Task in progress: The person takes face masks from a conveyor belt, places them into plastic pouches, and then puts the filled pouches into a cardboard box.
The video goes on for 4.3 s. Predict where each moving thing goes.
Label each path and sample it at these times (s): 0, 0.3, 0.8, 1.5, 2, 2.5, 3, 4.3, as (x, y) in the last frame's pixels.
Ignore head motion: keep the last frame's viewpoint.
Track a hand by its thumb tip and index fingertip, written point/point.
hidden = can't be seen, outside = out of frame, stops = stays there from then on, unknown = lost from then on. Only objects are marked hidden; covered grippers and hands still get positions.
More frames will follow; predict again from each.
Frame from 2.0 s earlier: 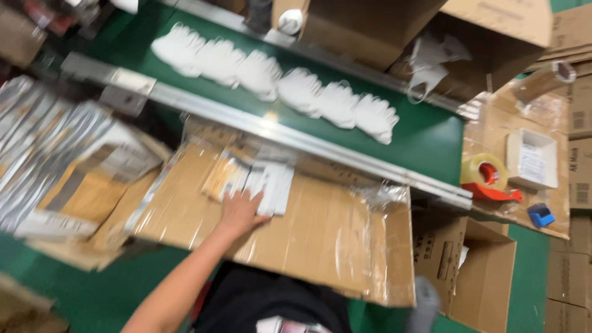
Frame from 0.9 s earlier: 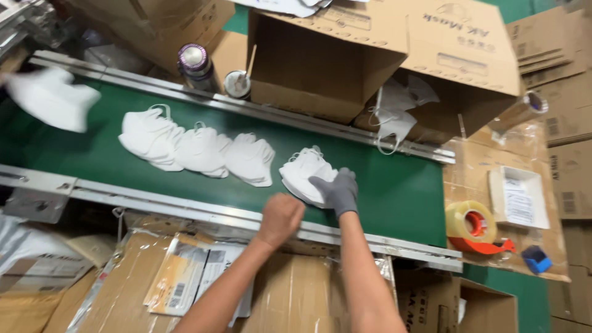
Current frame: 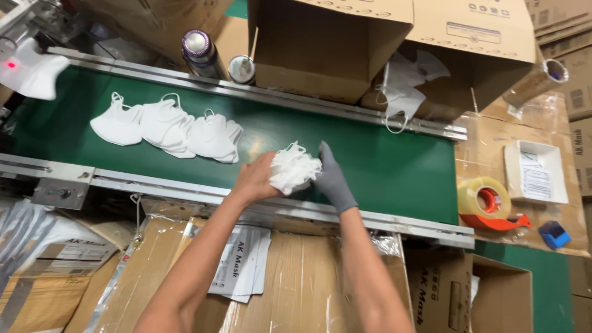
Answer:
stack of white face masks: (294, 169) (277, 173) (329, 148) (253, 260) (272, 273) hidden hidden hidden
white and orange mask pouch: (231, 261) (231, 261) (231, 261) (195, 267) (219, 273) (270, 240) (242, 307) (316, 261)
left hand: (283, 182)/(278, 157) (278, 178)/(271, 164) (268, 215)/(259, 201) (237, 261)/(235, 258) (264, 260)/(262, 259) (266, 280)/(282, 273) (249, 273)/(249, 263) (266, 230)/(261, 221)
right hand: (302, 170)/(317, 141) (289, 189)/(300, 164) (315, 176)/(323, 156) (276, 250)/(272, 238) (270, 264)/(286, 244) (276, 255)/(281, 233) (279, 293)/(288, 277) (341, 228)/(356, 228)

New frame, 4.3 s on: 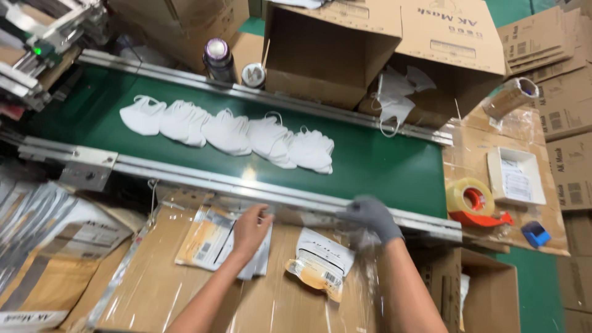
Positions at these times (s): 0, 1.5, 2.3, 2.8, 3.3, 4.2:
stack of white face masks: (310, 150) (316, 141) (292, 117) (289, 142) (351, 109) (253, 228)
left hand: (272, 215)/(267, 207) (202, 125)/(193, 124) (287, 143)/(282, 126) (286, 155)/(269, 135) (256, 203)/(248, 196) (240, 234)/(238, 230)
right hand: (339, 215)/(353, 217) (321, 146)/(321, 141) (314, 136)/(313, 121) (291, 164)/(295, 147) (315, 153)/(319, 138) (264, 225)/(259, 223)

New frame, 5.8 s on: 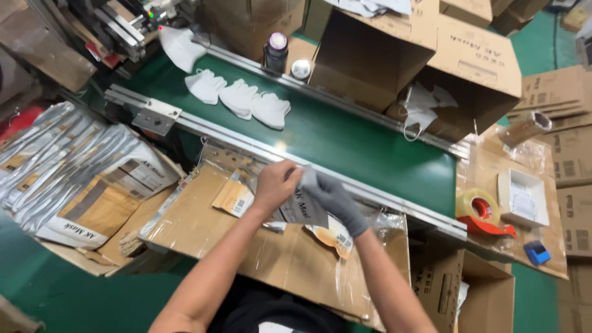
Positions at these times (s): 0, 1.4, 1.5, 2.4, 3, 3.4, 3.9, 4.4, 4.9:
white and orange mask pouch: (301, 203) (324, 266) hidden hidden hidden (337, 223) stops
stack of empty mask pouches: hidden (107, 237) (107, 237) (117, 244) (148, 201) (141, 242) (217, 198) (252, 193) (252, 193)
stack of white face masks: (271, 109) (271, 109) (271, 109) (271, 109) (271, 109) (271, 109) (271, 109) (337, 122) (319, 102)
white and orange mask pouch: (239, 201) (239, 201) (239, 201) (239, 201) (239, 201) (234, 197) (235, 186) (253, 179) (253, 179)
left hand: (301, 168)/(295, 170) (138, 230)/(138, 231) (110, 235)/(102, 226) (124, 236)/(116, 234) (118, 226)/(144, 207) (130, 255)/(138, 243) (220, 201)/(230, 200) (216, 162)/(217, 161) (283, 115)/(284, 114)
right hand: (305, 183)/(304, 179) (317, 226)/(320, 212) (283, 228)/(281, 213) (151, 235)/(147, 233) (185, 183)/(185, 184) (237, 223)/(229, 203) (239, 188)/(238, 179) (343, 137)/(359, 137) (317, 125)/(325, 128)

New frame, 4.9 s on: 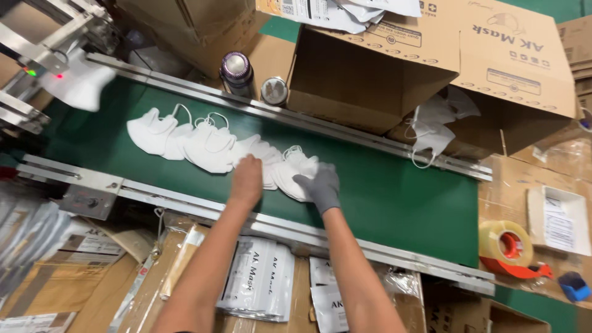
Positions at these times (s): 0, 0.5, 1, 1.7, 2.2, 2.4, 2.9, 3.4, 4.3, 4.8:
stack of white face masks: (296, 174) (328, 152) (251, 145) (256, 205) (295, 221) (280, 241) (256, 276) (294, 298) hidden hidden
white and orange mask pouch: (240, 272) (240, 272) (240, 272) (240, 272) (240, 272) (203, 276) (187, 290) (289, 270) outside outside
left hand: (256, 170)/(257, 168) (319, 175)/(315, 172) (265, 163)/(258, 153) (260, 213)/(231, 177) (235, 271)/(234, 269) (249, 259)/(241, 256) (238, 280)/(232, 275) (273, 305)/(260, 293) unknown
right hand: (303, 176)/(314, 176) (330, 162)/(335, 152) (279, 156)/(278, 141) (265, 219)/(275, 185) (296, 216)/(305, 197) (291, 239)/(296, 220) (268, 266)/(264, 260) (294, 295)/(299, 283) outside outside

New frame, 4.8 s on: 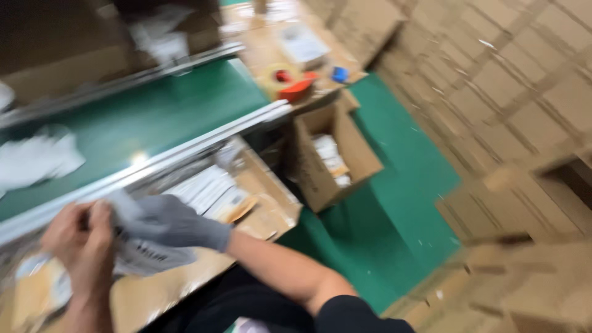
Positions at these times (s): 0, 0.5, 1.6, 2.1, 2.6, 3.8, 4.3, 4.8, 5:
white and orange mask pouch: (148, 245) (111, 155) (155, 184) stops
stack of white face masks: (44, 157) (44, 157) (90, 162) (111, 139) (113, 151) (140, 150) (92, 148) (50, 183) (67, 180)
left hand: (86, 211)/(89, 220) (86, 224)/(86, 219) outside outside outside (9, 178)/outside outside outside outside
right hand: (134, 237)/(137, 227) (161, 159)/(156, 144) (3, 141)/(16, 134) (24, 121)/(29, 116) (27, 135)/(29, 129) (64, 144)/(71, 136) outside/(1, 123) outside outside

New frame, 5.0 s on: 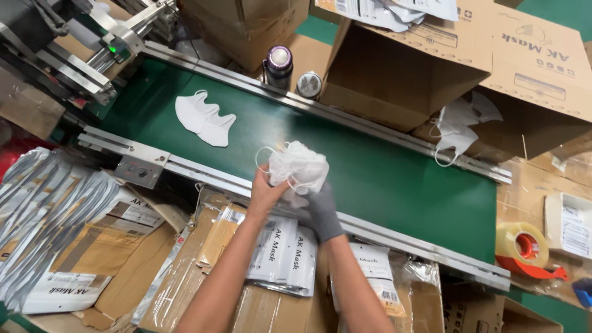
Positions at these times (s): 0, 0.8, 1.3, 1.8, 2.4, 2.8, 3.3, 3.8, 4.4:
stack of white face masks: (298, 169) (314, 215) (310, 235) (292, 243) (313, 253) hidden hidden hidden hidden
white and orange mask pouch: (252, 242) (252, 242) (242, 260) (243, 257) (328, 220) (303, 264) (290, 322) (272, 311) (281, 292)
left hand: (291, 178)/(275, 160) (278, 254)/(271, 251) (289, 254)/(282, 250) (274, 259)/(278, 249) (306, 264)/(294, 252) (304, 292)/(300, 273) (299, 260)/(291, 262) (283, 240)/(277, 244) (272, 225)/(269, 232)
right hand: (298, 190)/(305, 166) (323, 221)/(324, 207) (320, 240)/(318, 229) (308, 248)/(300, 243) (324, 256)/(319, 248) (309, 263)/(312, 245) (303, 275)/(313, 277) outside/(303, 331) outside

